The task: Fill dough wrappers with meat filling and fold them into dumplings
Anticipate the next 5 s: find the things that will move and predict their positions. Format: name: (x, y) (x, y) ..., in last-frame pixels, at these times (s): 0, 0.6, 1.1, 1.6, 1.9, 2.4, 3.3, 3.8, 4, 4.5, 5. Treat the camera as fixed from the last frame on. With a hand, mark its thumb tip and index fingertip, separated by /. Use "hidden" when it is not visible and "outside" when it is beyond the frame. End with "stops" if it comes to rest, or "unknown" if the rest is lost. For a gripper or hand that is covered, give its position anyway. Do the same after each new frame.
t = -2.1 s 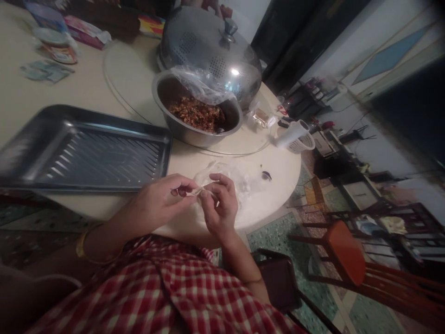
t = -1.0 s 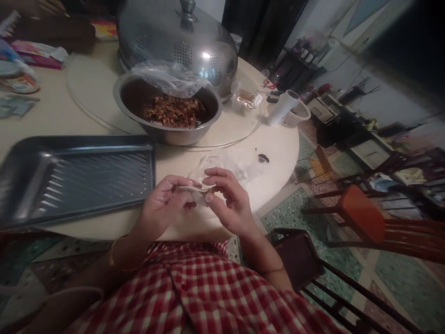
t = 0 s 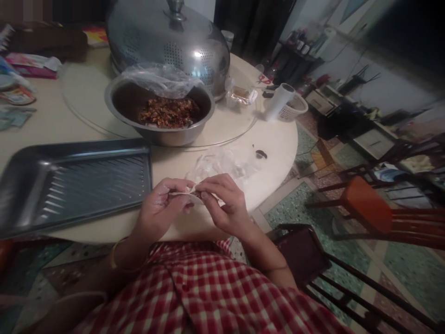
filled dumpling: (189, 195) (189, 195) (189, 194) (191, 196) (191, 195) (194, 195) (198, 192) (201, 193) (202, 195) (200, 193) (204, 193)
left hand: (187, 195)/(186, 193) (187, 198)/(188, 196) (185, 194)/(183, 191) (186, 195)/(183, 192) (188, 195)/(186, 192) (196, 195)/(197, 197) (200, 193)/(203, 187) (201, 191)/(199, 188) (203, 194)/(201, 193) (203, 192)/(202, 193) (207, 193)/(204, 189)
right hand: (205, 194)/(192, 190) (201, 202)/(190, 201) (205, 203)/(192, 199) (208, 204)/(198, 202) (211, 203)/(201, 198) (206, 188)/(205, 191) (204, 192)/(203, 190) (218, 195)/(214, 192) (217, 190)/(214, 192) (210, 198)/(208, 193) (213, 197)/(214, 193)

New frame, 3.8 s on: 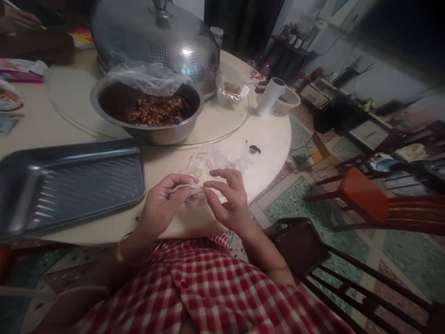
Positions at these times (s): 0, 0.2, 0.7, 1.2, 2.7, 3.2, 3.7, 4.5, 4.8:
filled dumpling: (191, 189) (192, 191) (190, 189) (194, 189) (198, 190) (199, 192) (196, 200) (196, 193) (194, 193)
left hand: (191, 187)/(190, 185) (194, 190)/(192, 189) (194, 187)/(192, 189) (197, 189)/(194, 184) (194, 185)/(193, 181) (198, 189)/(199, 183) (192, 176)/(202, 172) (192, 194)/(192, 192) (190, 193)/(193, 191)
right hand: (208, 189)/(204, 187) (207, 185)/(204, 187) (200, 193)/(198, 189) (203, 192)/(203, 188) (209, 192)/(207, 193) (210, 193)/(205, 191) (196, 202)/(194, 181) (198, 193)/(193, 181) (200, 190)/(194, 180)

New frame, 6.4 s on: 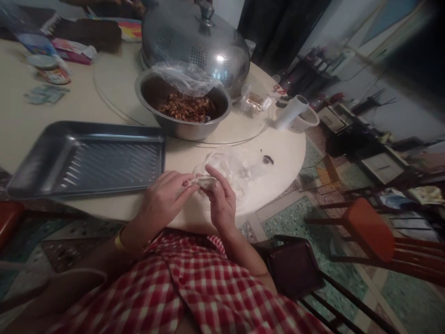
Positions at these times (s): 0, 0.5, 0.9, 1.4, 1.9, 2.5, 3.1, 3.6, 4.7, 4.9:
dark metal baking tray: (97, 161) (97, 161) (97, 161) (97, 161) (97, 161) (97, 161) (97, 161) (97, 161) (105, 169) (124, 185)
left hand: (196, 184)/(194, 181) (196, 181)/(197, 182) (199, 181)/(198, 182) (200, 181)/(199, 181) (201, 181)/(203, 181) (203, 182)/(204, 184) (198, 177)/(202, 173) (194, 179)/(193, 180) (111, 204)/(126, 204) (77, 219)/(93, 225)
right hand: (215, 181)/(209, 168) (213, 179)/(208, 167) (213, 180)/(206, 167) (211, 180)/(204, 169) (208, 181)/(202, 170) (209, 182)/(202, 173) (223, 175)/(209, 167) (221, 172)/(209, 164) (218, 173)/(207, 165) (214, 174)/(205, 165)

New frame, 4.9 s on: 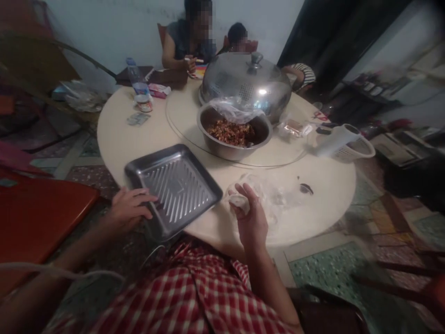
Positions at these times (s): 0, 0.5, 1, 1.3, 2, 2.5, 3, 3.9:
filled dumpling: (238, 201) (214, 192) (214, 189) (214, 188) (213, 172) (212, 168) stops
dark metal baking tray: (173, 190) (183, 197) (187, 197) stops
left hand: (140, 211)/(147, 219) (150, 191)/(160, 192) (212, 184)/(211, 186) (213, 184)/(211, 185) (213, 169)/(209, 170) (211, 164)/(211, 163) (203, 168)/(197, 171) (208, 164)/(205, 164)
right hand: (254, 196)/(244, 185) (228, 181)/(218, 175) (225, 176)/(213, 171) (224, 174)/(212, 169) (262, 187)/(251, 176) (266, 190)/(254, 179) (277, 201)/(269, 188) (284, 212)/(281, 199)

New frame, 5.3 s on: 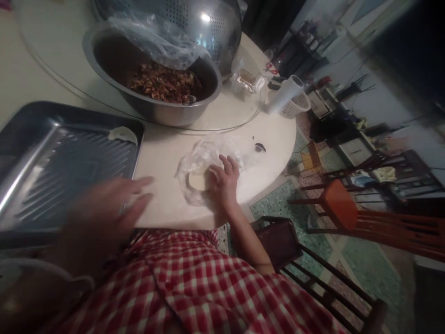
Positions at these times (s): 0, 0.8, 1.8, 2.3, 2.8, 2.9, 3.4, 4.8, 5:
round dough wrapper: (200, 179) (200, 179) (208, 173) (208, 173) (207, 178) (207, 180) (205, 188) (185, 169) (181, 169)
left hand: (156, 198)/(171, 181) (202, 168)/(207, 163) (204, 169)/(204, 167) (202, 174)/(200, 174) (197, 181)/(198, 182) (198, 182)/(199, 184) (194, 169)/(202, 168) (164, 151)/(195, 150) (157, 153)/(184, 149)
right hand: (213, 174)/(208, 169) (211, 169)/(207, 169) (211, 172)/(208, 171) (210, 177)/(208, 170) (211, 182)/(206, 180) (211, 182)/(208, 182) (206, 170)/(209, 175) (195, 198)/(187, 191) (216, 187)/(209, 179)

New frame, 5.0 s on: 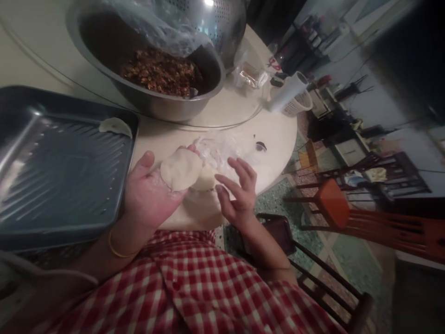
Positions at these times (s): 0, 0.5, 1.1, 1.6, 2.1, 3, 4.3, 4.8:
round dough wrapper: (181, 170) (168, 155) (161, 145) (164, 152) (168, 156) (158, 143) (161, 148) (157, 142)
metal spoon: (193, 92) (193, 92) (185, 90) (184, 63) (190, 74) (153, 74) (171, 65) (176, 75)
left hand: (154, 151)/(183, 147) (145, 139)/(170, 131) (145, 140)/(161, 116) (147, 153)/(157, 129) (145, 151)/(166, 135) (145, 145)/(152, 116) (143, 146)/(155, 121) (143, 144)/(142, 112)
right hand: (218, 188)/(211, 180) (244, 158)/(238, 153) (185, 78)/(186, 89) (198, 29)/(202, 51) (198, 41)/(197, 58) (151, 41)/(162, 65) (178, 48)/(176, 64) (176, 53)/(181, 70)

